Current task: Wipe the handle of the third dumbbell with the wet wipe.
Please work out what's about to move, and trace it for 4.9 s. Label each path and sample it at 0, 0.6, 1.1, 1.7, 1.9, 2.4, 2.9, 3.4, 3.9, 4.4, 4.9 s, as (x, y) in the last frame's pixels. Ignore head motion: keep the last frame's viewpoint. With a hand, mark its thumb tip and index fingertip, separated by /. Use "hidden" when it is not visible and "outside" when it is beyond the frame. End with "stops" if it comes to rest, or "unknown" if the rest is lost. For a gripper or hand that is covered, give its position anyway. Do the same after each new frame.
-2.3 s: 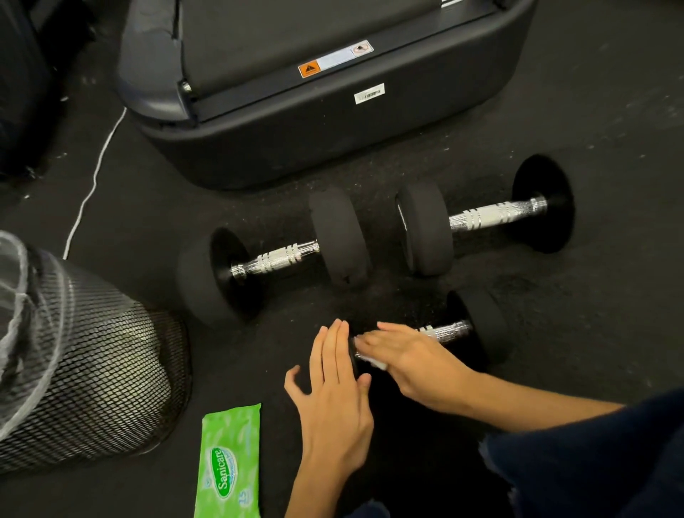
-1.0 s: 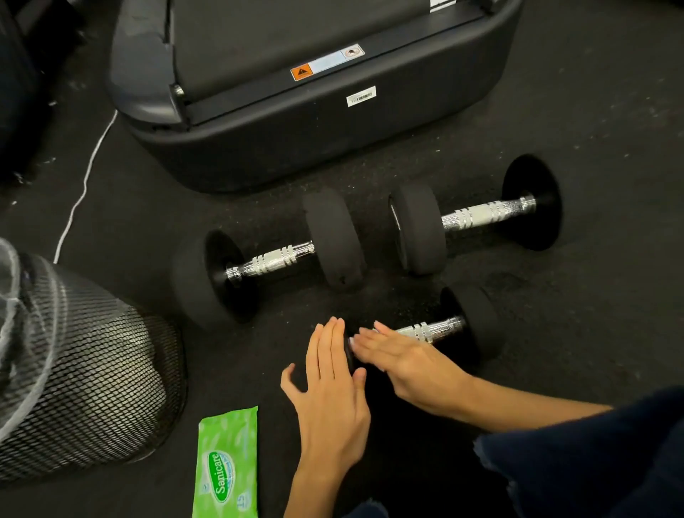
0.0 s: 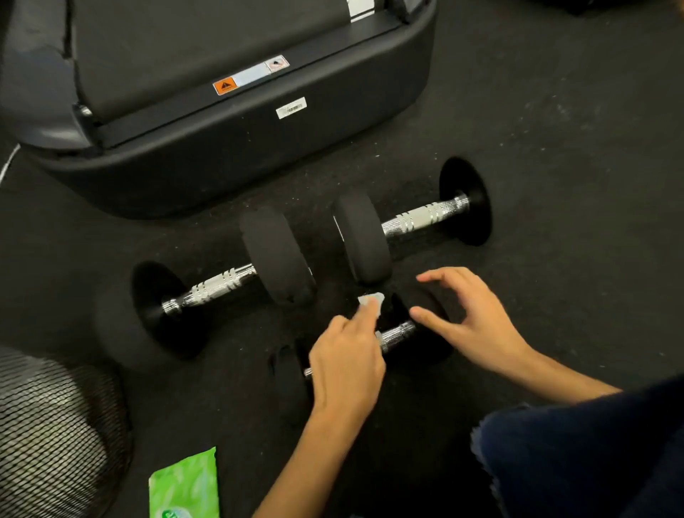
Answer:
white wet wipe: (371, 302) (398, 348) (393, 340) (395, 347) (389, 351) (397, 343) (396, 335) (402, 332) stops
left hand: (371, 337)/(378, 303) (403, 379)/(402, 336) (395, 368)/(390, 325) (397, 369)/(394, 329) (393, 379)/(394, 334) (401, 368)/(393, 329) (406, 347)/(404, 322) (405, 338)/(403, 318) (402, 346)/(402, 318) (403, 339)/(402, 317) (406, 335)/(405, 317)

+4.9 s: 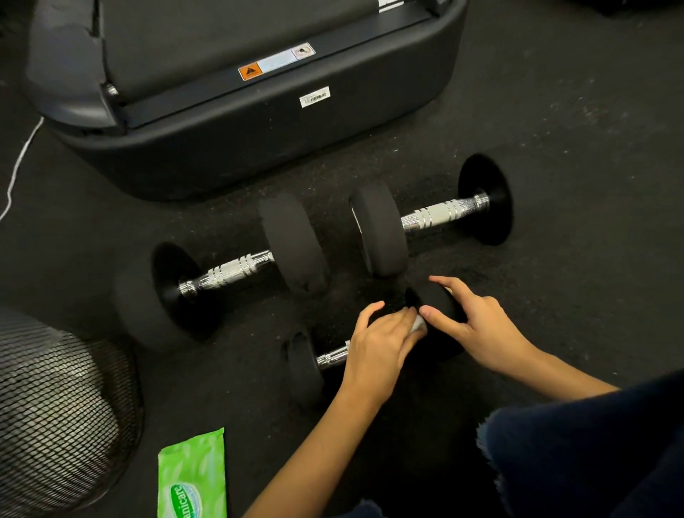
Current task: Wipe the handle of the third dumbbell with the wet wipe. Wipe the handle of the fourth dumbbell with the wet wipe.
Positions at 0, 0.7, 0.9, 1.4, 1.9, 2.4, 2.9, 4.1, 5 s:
white wet wipe: (416, 324) (418, 328) (409, 325) (411, 319) (404, 347) (413, 337) (394, 336) (429, 242) (404, 220)
left hand: (418, 330)/(418, 312) (413, 349)/(408, 319) (415, 314)/(415, 306) (418, 323)/(418, 310) (403, 359)/(412, 333) (411, 351)/(417, 323) (389, 357)/(398, 325) (413, 239)/(430, 220) (406, 239)/(384, 191)
right hand: (426, 312)/(428, 273) (427, 312)/(428, 274) (427, 310)/(428, 273) (427, 310)/(428, 272) (426, 311)/(429, 272) (426, 312)/(429, 273) (428, 315)/(429, 275) (446, 223)/(416, 258) (410, 230)/(398, 218)

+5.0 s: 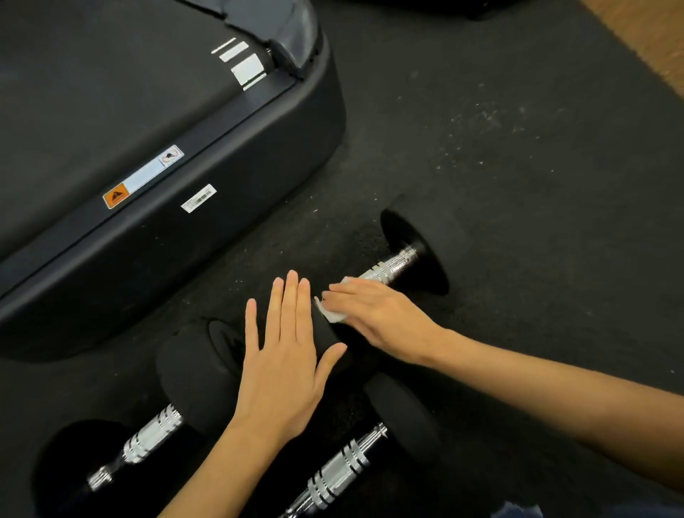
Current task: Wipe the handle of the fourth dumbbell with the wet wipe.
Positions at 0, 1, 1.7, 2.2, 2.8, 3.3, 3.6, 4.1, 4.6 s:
white wet wipe: (333, 307) (337, 314) (338, 301) (350, 300) (341, 301) (325, 303) (349, 308) (350, 311) (337, 308)
right hand: (343, 318)/(328, 304) (363, 321)/(330, 302) (355, 308)/(336, 292) (366, 317)/(338, 304) (361, 308)/(330, 302) (333, 290)/(329, 287) (376, 320)/(339, 308) (365, 320)/(337, 317) (366, 313)/(329, 300)

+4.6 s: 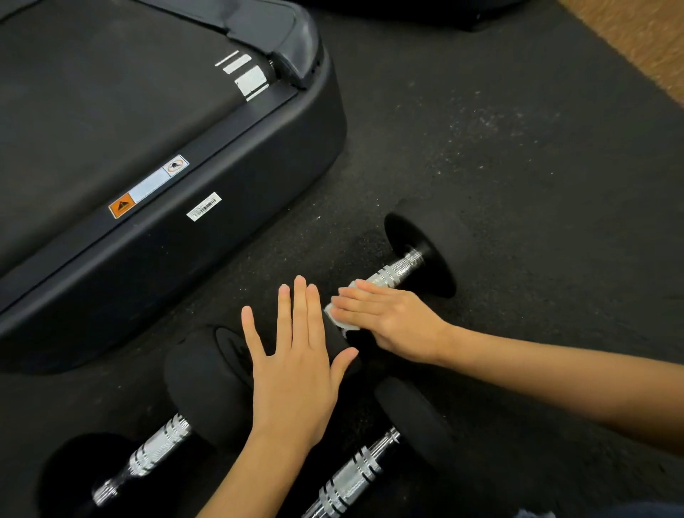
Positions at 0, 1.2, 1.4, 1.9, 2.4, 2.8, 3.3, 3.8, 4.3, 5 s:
white wet wipe: (343, 313) (347, 312) (345, 311) (347, 305) (333, 304) (346, 312) (357, 320) (341, 313) (351, 316) (346, 295)
medium black dumbbell with chrome handle: (374, 284) (374, 284) (374, 284) (374, 284) (374, 284) (374, 284) (384, 294) (386, 295) (382, 290) (365, 272)
left hand: (347, 345)/(305, 296) (346, 346)/(303, 296) (345, 345)/(304, 295) (346, 347)/(304, 295) (347, 345)/(303, 295) (345, 346)/(304, 294) (358, 376)/(324, 318) (356, 383)/(326, 321) (349, 369)/(318, 312) (315, 302)/(291, 258)
right hand: (373, 318)/(336, 305) (379, 319)/(341, 306) (371, 324)/(335, 311) (380, 311)/(339, 299) (334, 296)/(331, 295) (365, 319)/(334, 316) (377, 327)/(347, 319) (338, 306)/(338, 306) (372, 328)/(340, 316) (366, 307)/(334, 294)

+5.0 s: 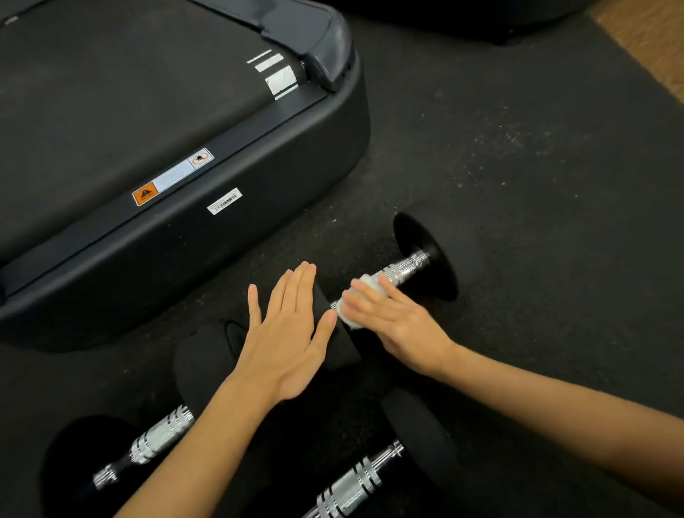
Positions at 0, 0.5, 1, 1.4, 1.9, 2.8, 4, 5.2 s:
white wet wipe: (359, 301) (361, 301) (410, 307) (382, 282) (421, 274) (425, 275) (419, 263) (412, 279)
left hand: (329, 307)/(308, 260) (334, 313)/(313, 262) (401, 273)/(384, 254) (389, 277)/(397, 282) (418, 302)/(413, 263) (419, 291)/(413, 243) (414, 286)/(426, 249) (391, 316)/(400, 273)
right hand: (378, 315)/(346, 300) (385, 303)/(356, 287) (417, 295)/(402, 288) (456, 254)/(469, 235) (449, 239)/(459, 206) (447, 233)/(453, 203) (448, 232)/(453, 205) (447, 234)/(450, 208)

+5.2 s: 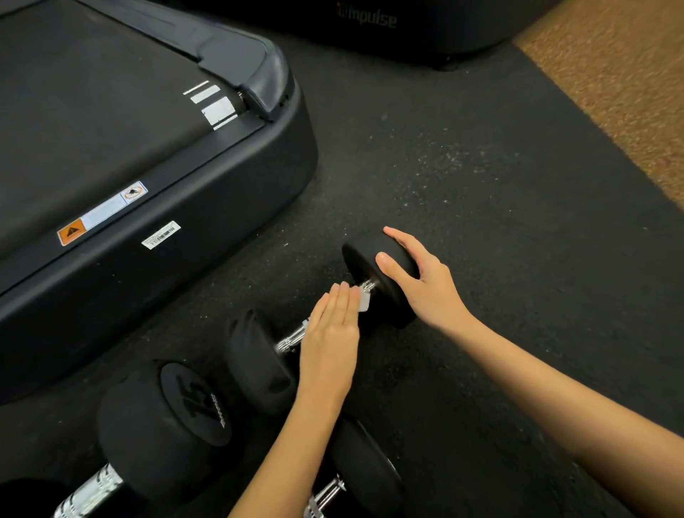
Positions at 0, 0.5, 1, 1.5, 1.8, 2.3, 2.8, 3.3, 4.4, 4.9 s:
white wet wipe: (358, 301) (358, 303) (363, 326) (363, 289) (350, 301) (353, 300) (362, 290) (362, 292) (368, 299) (343, 313)
left hand: (339, 340)/(346, 296) (342, 339)/(349, 298) (346, 362)/(357, 324) (350, 328)/(354, 285) (325, 352)/(334, 302) (336, 328)/(343, 300) (347, 324)/(350, 291) (346, 340)/(352, 299) (340, 338)/(356, 293) (336, 334)/(342, 297)

